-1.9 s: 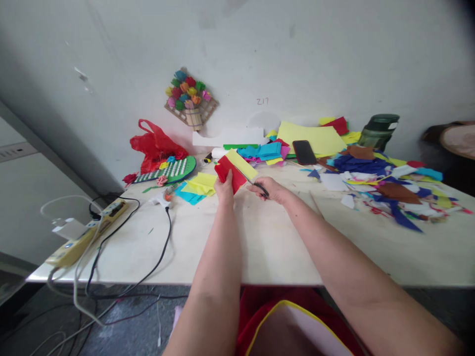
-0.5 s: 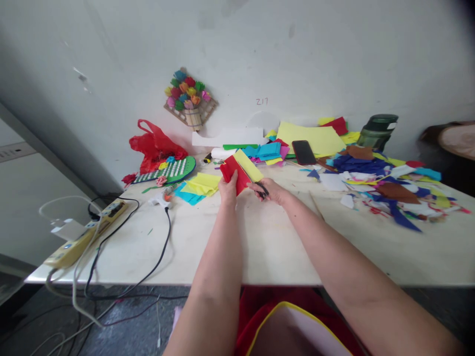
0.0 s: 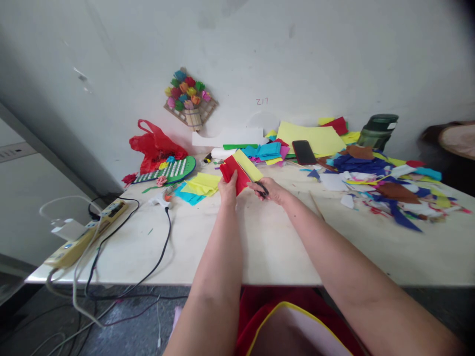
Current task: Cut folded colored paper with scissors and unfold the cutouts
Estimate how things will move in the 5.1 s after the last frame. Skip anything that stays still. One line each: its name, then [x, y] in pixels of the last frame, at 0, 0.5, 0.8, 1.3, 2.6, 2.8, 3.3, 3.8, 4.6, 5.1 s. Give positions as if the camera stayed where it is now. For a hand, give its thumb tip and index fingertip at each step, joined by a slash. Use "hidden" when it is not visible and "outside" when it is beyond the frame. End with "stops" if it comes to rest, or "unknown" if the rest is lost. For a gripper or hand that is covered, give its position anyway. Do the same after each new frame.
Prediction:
right hand: [245, 187]/[255, 190] [246, 188]/[256, 190] [246, 190]/[253, 189] [247, 186]/[255, 191] [247, 185]/[256, 188] [248, 185]/[256, 187] [249, 186]/[255, 187] [248, 187]/[256, 187] [255, 189]/[257, 171] [257, 191]/[256, 186]

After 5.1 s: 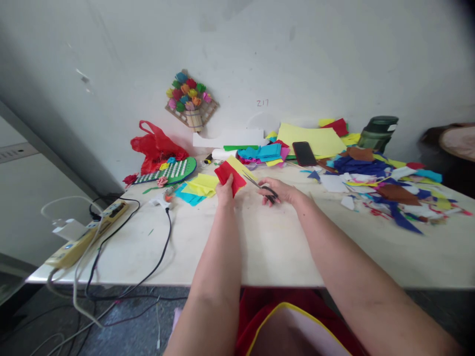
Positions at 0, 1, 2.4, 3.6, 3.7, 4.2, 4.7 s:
left hand: [233, 173]/[232, 175] [239, 174]/[237, 176] [246, 175]/[245, 177] stops
right hand: [257, 192]/[257, 188] [265, 187]/[266, 193] [254, 184]/[261, 189] [251, 184]/[259, 188] stops

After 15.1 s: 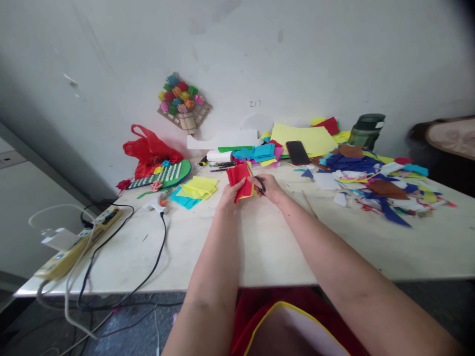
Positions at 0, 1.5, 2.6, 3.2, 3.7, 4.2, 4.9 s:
black-handled scissors: [258, 182] [259, 180] [274, 176] [270, 181] [282, 188] stops
right hand: [247, 179]/[254, 186] [249, 177]/[254, 181] [266, 176]/[273, 183] [270, 186]/[275, 184] [260, 173]/[262, 182] [250, 180]/[256, 186] [257, 175]/[258, 181]

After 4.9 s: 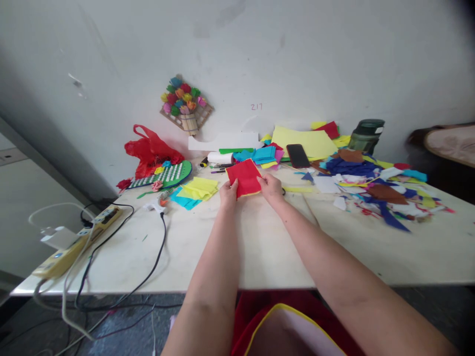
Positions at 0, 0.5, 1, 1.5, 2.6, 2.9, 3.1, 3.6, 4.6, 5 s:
stack of red and yellow paper: [244, 178] [247, 177] [246, 177] [245, 178] [246, 188] [246, 187] [245, 187] [249, 180] stops
left hand: [239, 178]/[239, 179] [246, 183]/[243, 183] [248, 185]/[246, 182] [246, 182]/[244, 180] [233, 177]/[235, 184] [232, 177]/[234, 184] [231, 177]/[234, 183] [242, 181]/[238, 187] [240, 179]/[232, 172] [240, 179]/[235, 173]

